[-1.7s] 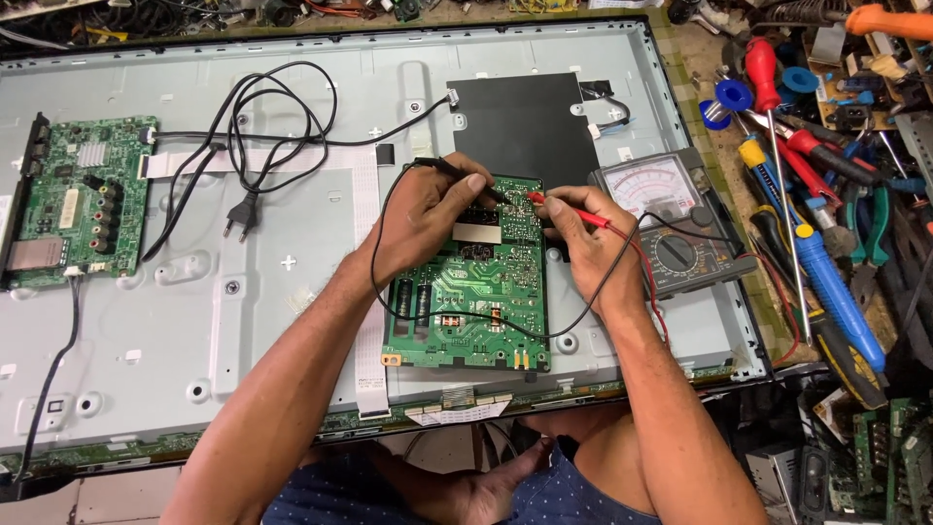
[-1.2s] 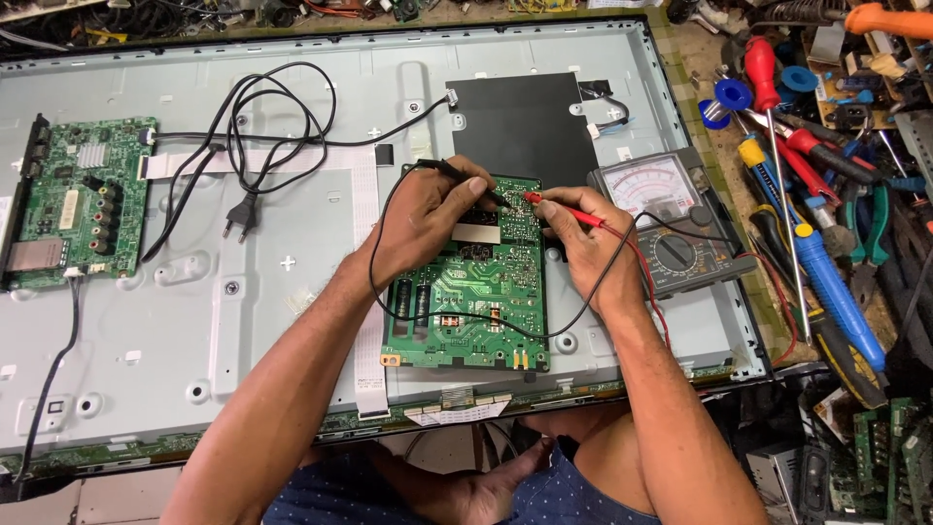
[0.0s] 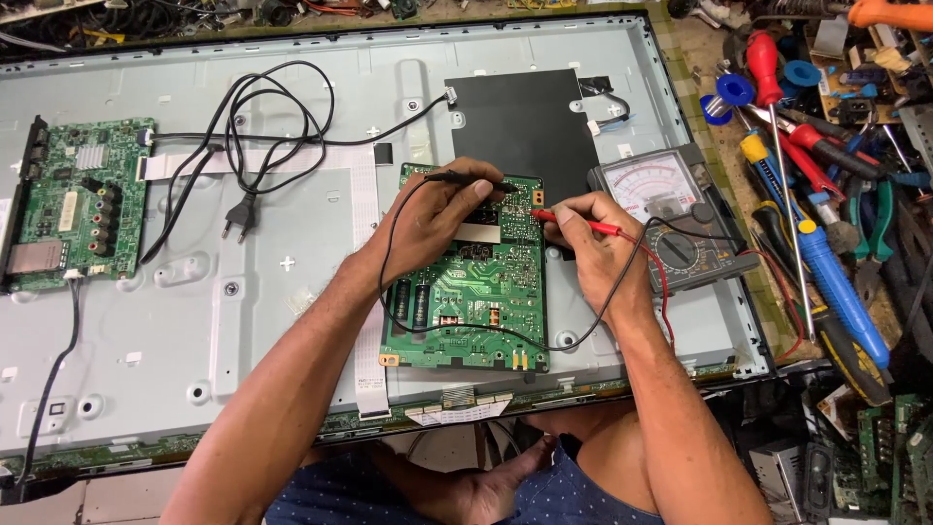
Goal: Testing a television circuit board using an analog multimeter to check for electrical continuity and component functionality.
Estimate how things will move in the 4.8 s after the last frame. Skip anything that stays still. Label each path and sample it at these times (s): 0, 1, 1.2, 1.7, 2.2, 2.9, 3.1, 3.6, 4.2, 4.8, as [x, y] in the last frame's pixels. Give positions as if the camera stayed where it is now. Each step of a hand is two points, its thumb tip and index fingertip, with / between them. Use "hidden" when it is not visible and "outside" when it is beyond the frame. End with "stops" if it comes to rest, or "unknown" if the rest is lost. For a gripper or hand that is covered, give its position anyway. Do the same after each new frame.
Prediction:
red multimeter probe: [583, 223] [583, 222] [584, 222] [588, 215] [580, 209] [576, 210] [579, 209] [573, 210] [564, 216] [559, 218]
black multimeter probe: [469, 181] [473, 181] [474, 181] [469, 180] [470, 185] [473, 183] [463, 177] [416, 160] [437, 182] [441, 188]
left hand: [492, 180]/[510, 179] [491, 179]/[511, 181] [491, 183]/[511, 184] [485, 178]/[502, 184] [492, 187]/[507, 198] [492, 188]/[509, 200] [484, 176]/[502, 180] [432, 156]/[450, 157] [450, 182]/[474, 175] [458, 188]/[477, 180]
right hand: [562, 208]/[552, 208] [562, 207]/[552, 207] [561, 207]/[551, 208] [570, 197]/[560, 199] [558, 193]/[553, 192] [549, 197]/[546, 193] [552, 193]/[548, 192] [544, 196]/[544, 191] [537, 206]/[537, 199] [536, 209]/[533, 205]

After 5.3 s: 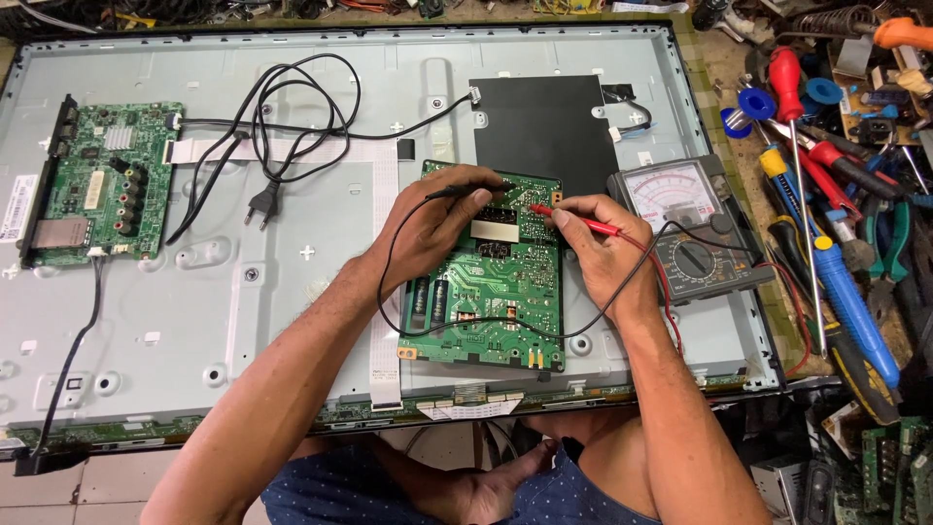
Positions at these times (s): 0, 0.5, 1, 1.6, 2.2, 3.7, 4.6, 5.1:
right hand: [558, 215]/[555, 209] [557, 214]/[555, 207] [558, 214]/[552, 205] [561, 199]/[560, 194] [555, 197]/[555, 191] [550, 202]/[546, 192] stops

